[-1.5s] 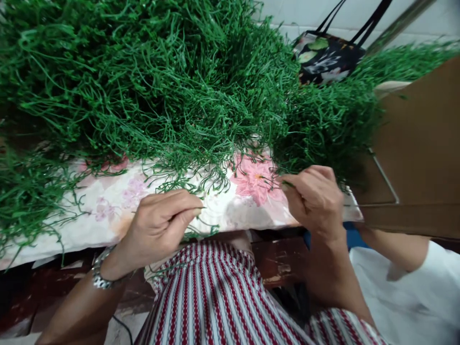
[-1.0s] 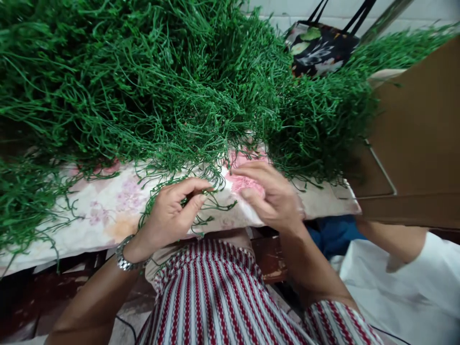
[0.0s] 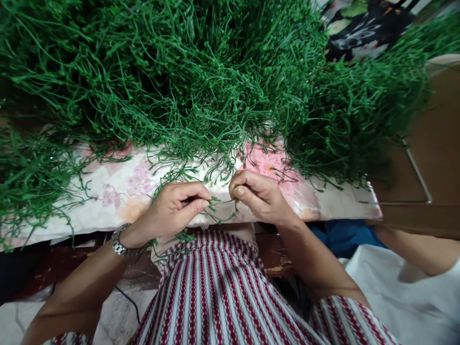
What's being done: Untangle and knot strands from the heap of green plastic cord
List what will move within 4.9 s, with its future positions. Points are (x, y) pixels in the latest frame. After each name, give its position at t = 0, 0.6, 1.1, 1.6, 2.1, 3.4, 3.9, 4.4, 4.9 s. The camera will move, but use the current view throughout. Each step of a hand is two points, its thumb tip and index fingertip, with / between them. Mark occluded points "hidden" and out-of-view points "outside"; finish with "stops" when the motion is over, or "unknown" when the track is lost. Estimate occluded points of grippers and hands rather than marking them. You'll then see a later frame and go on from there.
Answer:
small bunch of green plastic strands: (188, 199) (194, 196) (209, 220) (193, 204) (198, 200) (190, 192) (192, 190) (195, 195) (181, 214)
green plastic strand: hidden hidden (234, 226) (332, 175) hidden hidden hidden hidden hidden
left hand: (207, 201)/(207, 208) (210, 192)/(210, 196) (199, 207)/(201, 215) (200, 180)/(201, 177) (204, 179)/(208, 176) (206, 189)/(208, 192) (206, 189)/(208, 193) (210, 192)/(211, 199) (197, 177)/(192, 182)
right hand: (233, 192)/(230, 197) (213, 198)/(214, 198) (254, 227)/(256, 233) (333, 172)/(330, 164) (218, 190)/(213, 182) (211, 195)/(205, 183) (211, 195)/(210, 189) (209, 203)/(217, 200) (215, 214)/(220, 218)

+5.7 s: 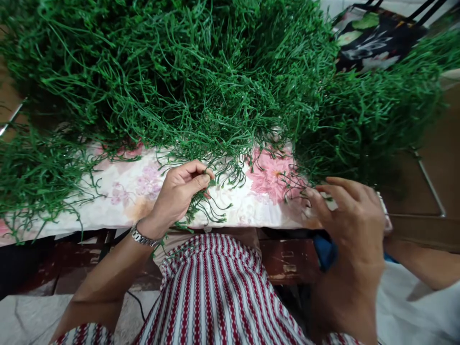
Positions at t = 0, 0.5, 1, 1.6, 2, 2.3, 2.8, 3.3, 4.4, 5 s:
small bunch of green plastic strands: (198, 204) (206, 201) (202, 193) (206, 203) (208, 221) (210, 229) (219, 203) (214, 209) (191, 228) (207, 205)
left hand: (213, 177)/(212, 177) (219, 175)/(218, 179) (215, 193)/(218, 190) (214, 198)/(207, 210) (218, 221)/(210, 229) (218, 232)/(211, 236) (221, 196)/(214, 201) (216, 197)/(222, 202) (218, 214)/(213, 220) (221, 176)/(215, 184)
right hand: (312, 193)/(319, 190) (214, 199)/(211, 190) (224, 195)/(220, 194) (224, 203)/(225, 206) (229, 230)/(232, 231) (232, 245)/(235, 243) (234, 193)/(231, 195) (223, 200)/(221, 203) (239, 231)/(238, 236) (218, 189)/(219, 189)

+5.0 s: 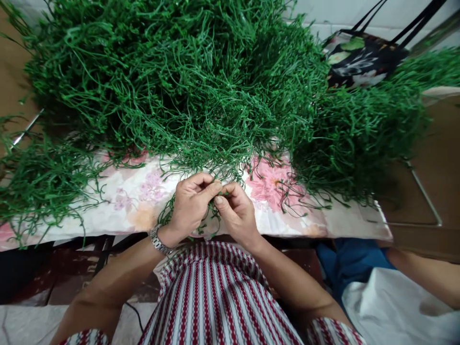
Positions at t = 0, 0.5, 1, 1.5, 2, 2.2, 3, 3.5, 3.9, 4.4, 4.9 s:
small bunch of green plastic strands: (207, 211) (207, 207) (202, 218) (208, 215) (214, 223) (190, 214) (218, 203) (203, 199) (206, 204) (210, 206) (187, 205)
green plastic strand: hidden hidden hidden hidden (222, 246) (233, 288) hidden hidden hidden hidden hidden
left hand: (221, 183)/(215, 191) (218, 185)/(211, 191) (220, 196)/(216, 194) (220, 204)/(216, 204) (219, 208)/(214, 214) (201, 197)/(200, 201) (227, 195)/(221, 198) (217, 197)/(214, 204) (214, 192)/(209, 198) (217, 198)/(211, 204) (203, 183)/(203, 188)
right hand: (218, 196)/(219, 195) (216, 203)/(215, 199) (216, 204)/(220, 206) (221, 207)/(223, 209) (221, 219)/(225, 222) (241, 248)/(242, 252) (252, 205)/(247, 195) (213, 208)/(211, 195) (215, 203)/(218, 209) (217, 206)/(228, 218) (230, 222)/(242, 237)

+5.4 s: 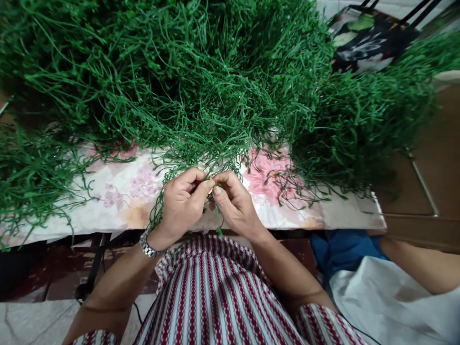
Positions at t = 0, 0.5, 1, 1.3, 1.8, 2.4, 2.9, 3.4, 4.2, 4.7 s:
small bunch of green plastic strands: (206, 199) (202, 203) (181, 210) (173, 199) (178, 200) (211, 189) (202, 192) (201, 193) (191, 195) (196, 204)
green plastic strand: hidden hidden (274, 200) (292, 186) hidden hidden hidden hidden hidden hidden
left hand: (211, 181)/(205, 189) (211, 178)/(203, 183) (187, 167)/(179, 168) (177, 157)/(172, 159) (208, 154)/(200, 158) (198, 196)/(209, 185) (192, 188)/(202, 186) (203, 195)/(207, 191) (194, 195)/(200, 195) (200, 195)/(199, 206)
right hand: (215, 189)/(211, 189) (210, 197)/(213, 203) (281, 195)/(273, 199) (303, 184)/(311, 170) (302, 178)/(308, 160) (229, 179)/(228, 185) (218, 186)/(212, 166) (214, 181)/(209, 168) (202, 198)/(202, 193) (211, 194)/(207, 195)

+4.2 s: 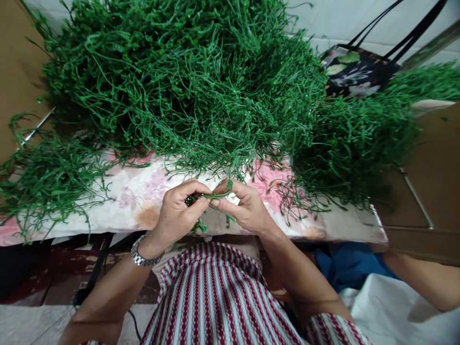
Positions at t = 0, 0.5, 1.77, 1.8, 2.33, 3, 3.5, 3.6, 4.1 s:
small bunch of green plastic strands: (203, 198) (207, 206) (212, 209) (213, 209) (211, 224) (201, 210) (209, 205) (211, 207) (213, 211)
left hand: (205, 198)/(211, 198) (211, 198)/(209, 209) (213, 206)/(212, 216) (214, 206)/(211, 216) (210, 216)/(201, 232) (199, 198)/(197, 204) (214, 195)/(214, 198) (215, 198)/(217, 201) (218, 209)/(220, 216)
right hand: (213, 201)/(213, 197) (221, 197)/(217, 199) (227, 206)/(223, 208) (227, 206)/(224, 209) (230, 216)/(224, 218) (329, 185)/(327, 174) (226, 201)/(223, 203) (221, 201)/(219, 202) (224, 209)/(222, 213)

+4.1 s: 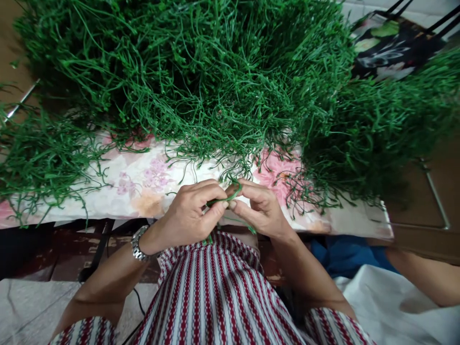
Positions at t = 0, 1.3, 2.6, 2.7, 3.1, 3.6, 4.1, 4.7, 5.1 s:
small bunch of green plastic strands: (219, 203) (228, 227) (229, 218) (229, 218) (224, 220) (224, 231) (223, 209) (230, 212) (227, 210)
left hand: (225, 201)/(226, 208) (231, 223)/(219, 235) (234, 210)/(228, 221) (232, 210)/(228, 218) (228, 206)/(219, 218) (220, 187)/(212, 200) (226, 183)/(220, 193) (229, 194)/(234, 192) (231, 190)/(227, 196)
right hand: (231, 201)/(228, 205) (245, 218)/(239, 223) (234, 216)/(232, 207) (233, 215)/(232, 211) (229, 210)/(235, 215) (224, 229)/(230, 240) (282, 192)/(271, 189) (227, 209)/(227, 207) (229, 205)/(229, 208)

